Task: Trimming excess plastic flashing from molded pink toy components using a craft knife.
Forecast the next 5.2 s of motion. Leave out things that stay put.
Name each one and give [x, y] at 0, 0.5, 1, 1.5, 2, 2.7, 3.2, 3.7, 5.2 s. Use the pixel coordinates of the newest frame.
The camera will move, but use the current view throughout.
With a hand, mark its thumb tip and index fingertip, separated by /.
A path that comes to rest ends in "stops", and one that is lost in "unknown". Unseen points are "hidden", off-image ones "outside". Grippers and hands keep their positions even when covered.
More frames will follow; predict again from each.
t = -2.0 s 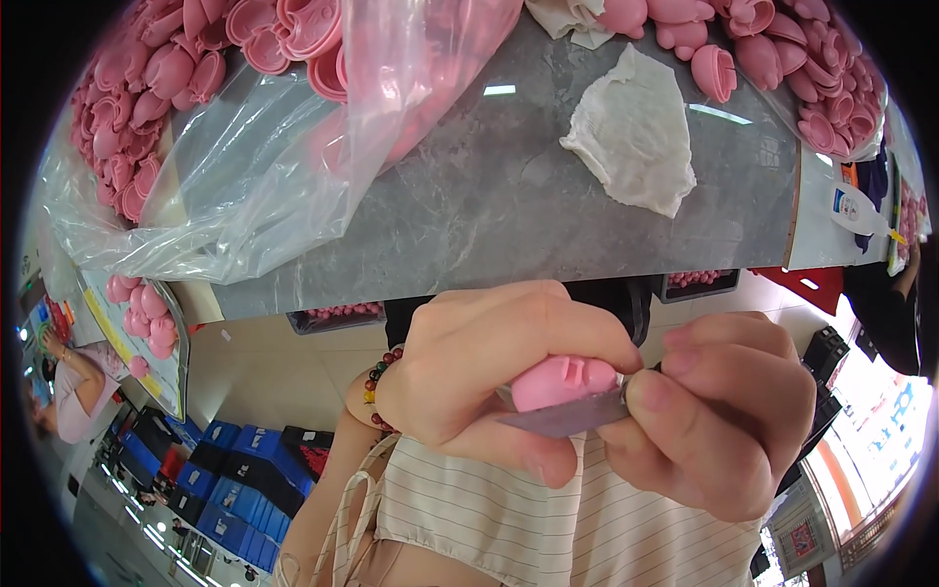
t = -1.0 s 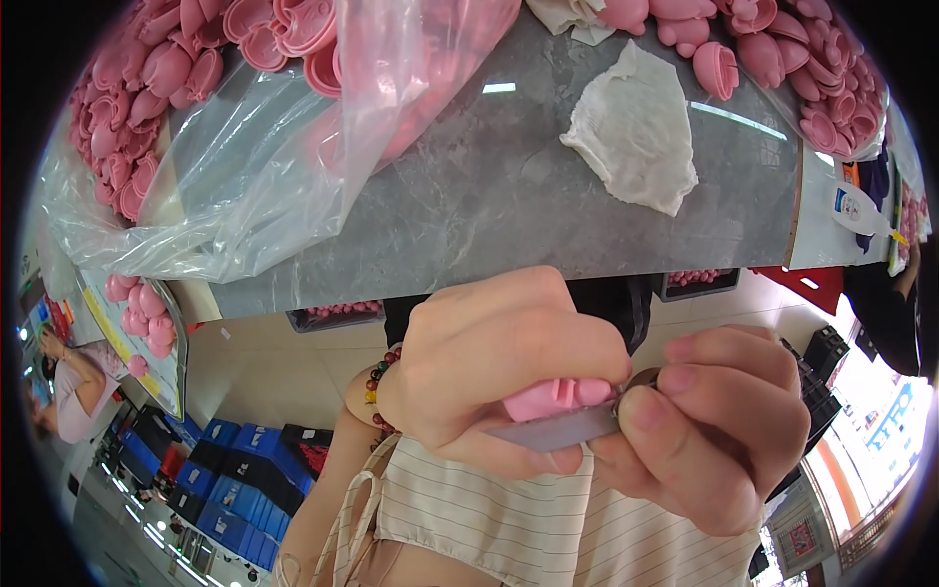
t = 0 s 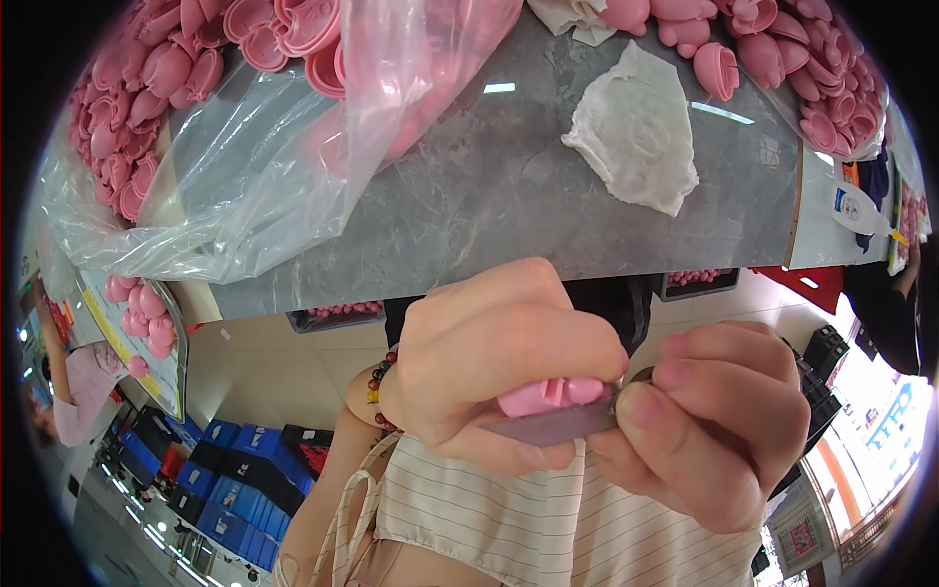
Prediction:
pink molded plastic toy piece: [550, 395] [550, 395] [552, 391] [518, 375] [463, 344] [377, 292] [390, 306] [403, 316] [565, 315]
black-handled craft knife: [581, 421] [582, 419] [584, 414] [753, 337] hidden [326, 126] [328, 133] [300, 117] [737, 259]
left hand: [582, 449]/[603, 364] [583, 447]/[604, 354] [588, 469]/[604, 346] [538, 459]/[581, 345] [414, 490]/[582, 386] [241, 327]/[379, 268] [244, 336]/[401, 266] [269, 360]/[446, 281] [562, 418]/[560, 218]
right hand: [565, 412]/[646, 410] [571, 409]/[648, 408] [573, 411]/[647, 402] [723, 363]/[769, 295] [516, 496]/[633, 400] unknown

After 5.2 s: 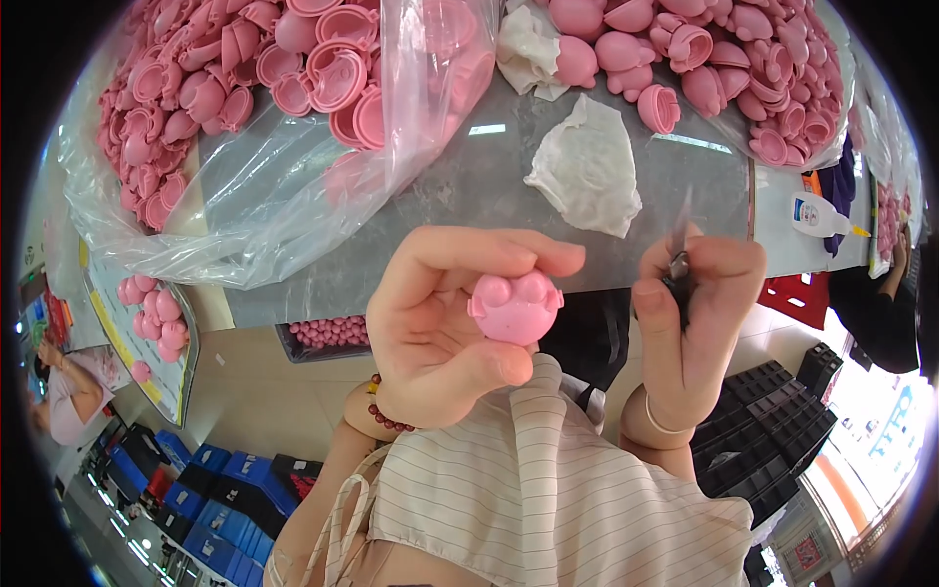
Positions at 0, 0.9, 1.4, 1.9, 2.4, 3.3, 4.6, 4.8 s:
pink molded plastic toy piece: [515, 307] [549, 326] [558, 330] [554, 335] [552, 347] stops
black-handled craft knife: [678, 267] [565, 370] [574, 375] [566, 381] [569, 389] [565, 389] [571, 413] [558, 403]
left hand: [517, 388]/[510, 238] [551, 435]/[534, 287] [553, 387]/[549, 295] [544, 379]/[548, 301] [544, 386]/[549, 306] [545, 414]/[558, 311] [538, 383]/[539, 318] [542, 377]/[541, 324]
right hand: [636, 281]/[671, 240] [579, 364]/[629, 346] [583, 370]/[629, 352] [580, 375]/[626, 357] [579, 380]/[629, 360] [577, 385]/[628, 361] [571, 412]/[631, 383] [560, 396]/[620, 369]

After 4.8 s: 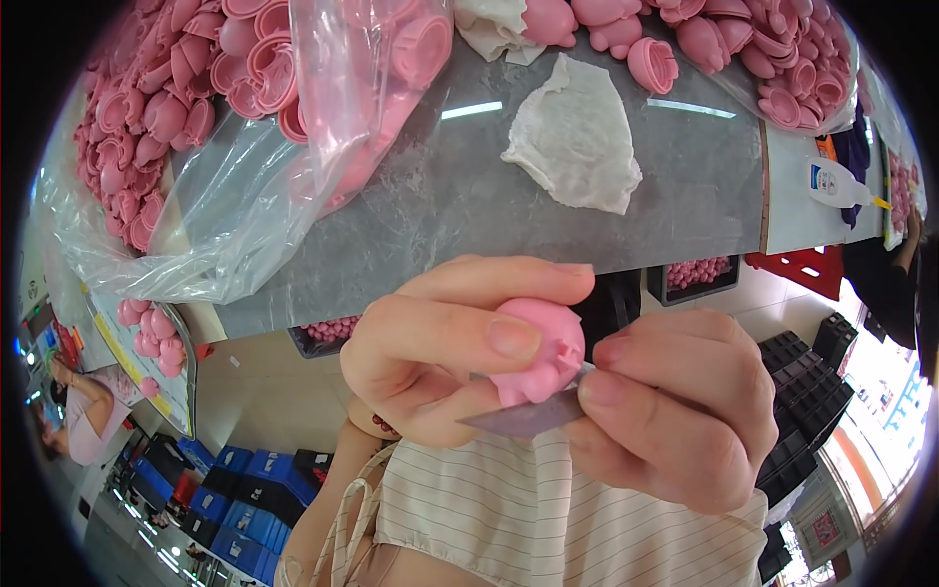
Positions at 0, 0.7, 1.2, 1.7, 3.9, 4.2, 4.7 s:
pink molded plastic toy piece: [544, 355] [538, 345] [545, 339] [535, 360] [539, 380] [535, 373] [535, 363]
black-handled craft knife: [550, 415] [553, 403] [560, 391] [556, 411] [567, 415] [637, 420] [576, 390]
left hand: [535, 382]/[524, 329] [536, 372]/[494, 332] [534, 368]/[504, 323] [495, 406]/[525, 310] [557, 391]/[557, 332] [561, 407]/[539, 327] [560, 444]/[526, 324]
right hand: [554, 404]/[621, 377] [566, 391]/[628, 374] [572, 379]/[634, 363] [570, 397]/[634, 377] [582, 411]/[629, 383] [628, 433]/[677, 395] [602, 387]/[646, 364]

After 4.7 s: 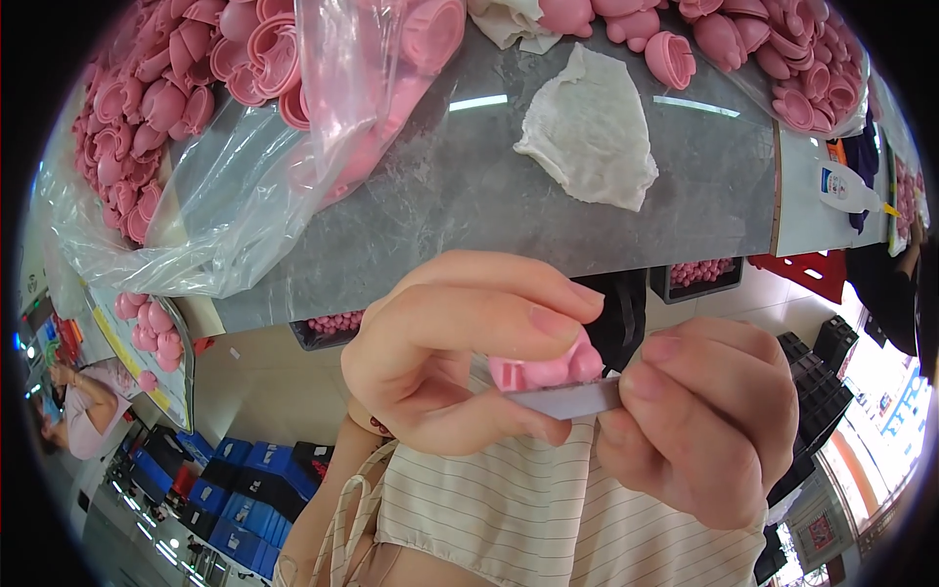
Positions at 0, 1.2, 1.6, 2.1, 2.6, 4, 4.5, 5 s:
pink molded plastic toy piece: [544, 368] [532, 385] [542, 371] [541, 361] [539, 358] [531, 362] stops
black-handled craft knife: [587, 398] [606, 380] [577, 410] [570, 402] [603, 387] [594, 409] [577, 398] [579, 404]
left hand: [567, 450]/[537, 329] [563, 461]/[547, 333] [558, 411]/[501, 334] [550, 420]/[487, 349] [547, 403]/[489, 332] [549, 483]/[485, 314] [560, 479]/[492, 320] [547, 491]/[482, 327]
right hand: [614, 395]/[662, 373] [612, 391]/[666, 361] [602, 417]/[650, 378] [588, 403]/[637, 374] [601, 396]/[659, 364] [620, 414]/[672, 371] [593, 394]/[642, 360] [595, 407]/[641, 373]

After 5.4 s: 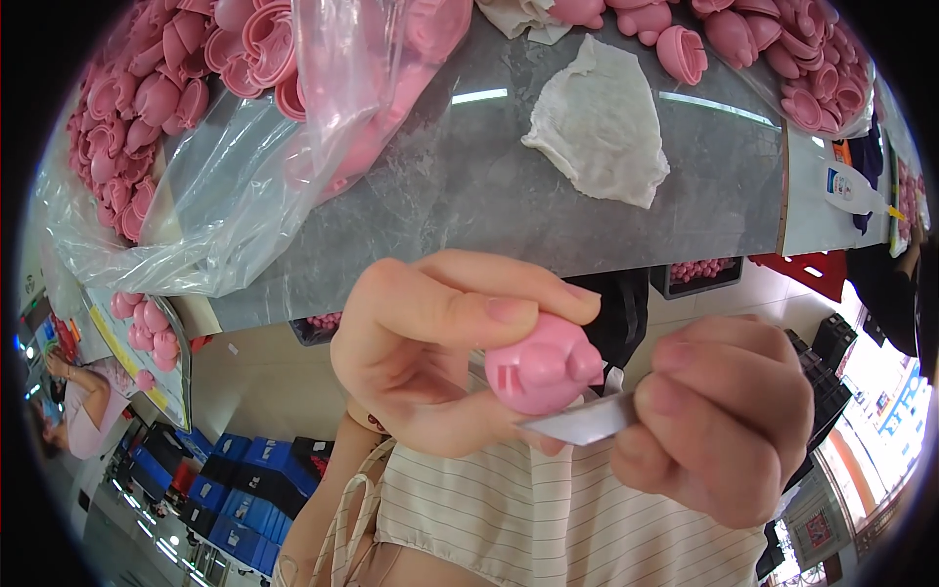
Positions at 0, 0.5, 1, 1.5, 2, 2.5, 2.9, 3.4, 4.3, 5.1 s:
pink molded plastic toy piece: [541, 365] [541, 355] [543, 370] [548, 385] [559, 399] [554, 382] [560, 383] [548, 380] [547, 367] [545, 385]
black-handled craft knife: [605, 418] [591, 393] [590, 404] [600, 412] [714, 364] [600, 410] [677, 395] [624, 404] [637, 417] [631, 395]
left hand: [564, 484]/[500, 324] [569, 459]/[497, 311] [517, 492]/[539, 311] [516, 500]/[563, 330] [540, 489]/[565, 335] [541, 476]/[567, 330] [549, 471]/[577, 337] [535, 439]/[562, 328] [551, 442]/[558, 308] [552, 449]/[563, 320]
right hand: [630, 413]/[683, 379] [608, 393]/[662, 368] [620, 404]/[668, 373] [627, 399]/[669, 376] [671, 412]/[721, 367] [624, 399]/[669, 375] [680, 421]/[740, 364] [654, 407]/[694, 365] [648, 422]/[704, 378] [628, 418]/[702, 385]

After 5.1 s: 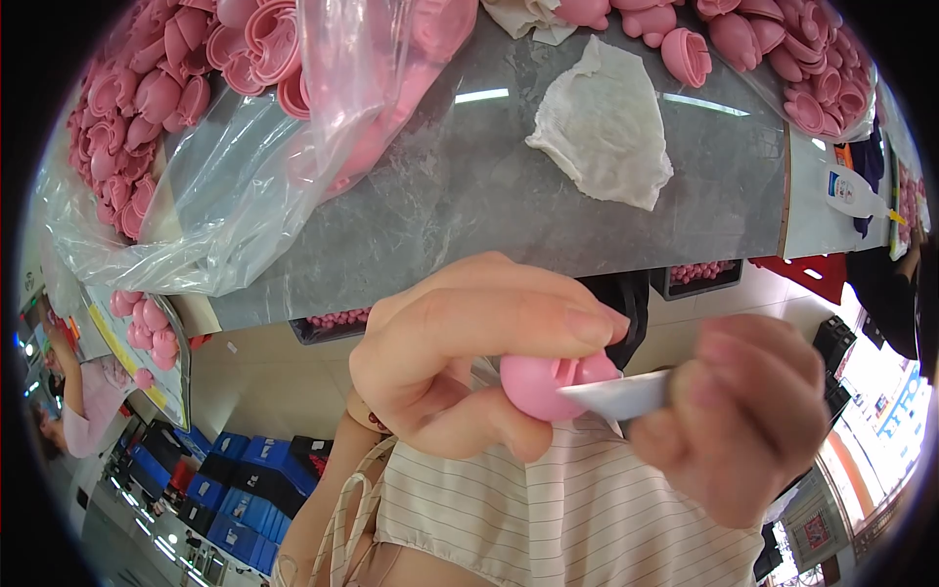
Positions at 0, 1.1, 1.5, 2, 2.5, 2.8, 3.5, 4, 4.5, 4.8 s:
pink molded plastic toy piece: [550, 384] [552, 380] [548, 365] [552, 354] [543, 345] [544, 350] [557, 354] [566, 365] [556, 361] [527, 350]
black-handled craft knife: [634, 395] [645, 360] [591, 399] [709, 378] [575, 420] [572, 400] [585, 407] [593, 415] [590, 424] [746, 315]
left hand: [556, 447]/[569, 321] [545, 457]/[560, 314] [541, 428]/[549, 308] [545, 429]/[534, 305] [551, 420]/[488, 290] [540, 427]/[486, 320] [563, 448]/[514, 324] [557, 418]/[533, 310] [560, 433]/[523, 310] [506, 404]/[534, 314]
right hand: [630, 418]/[703, 386] [644, 390]/[711, 351] [609, 409]/[667, 369] [690, 404]/[747, 344] [586, 430]/[642, 384] [592, 405]/[642, 368] [609, 408]/[653, 372] [595, 418]/[658, 382] [594, 428]/[656, 392] [797, 342]/[814, 270]

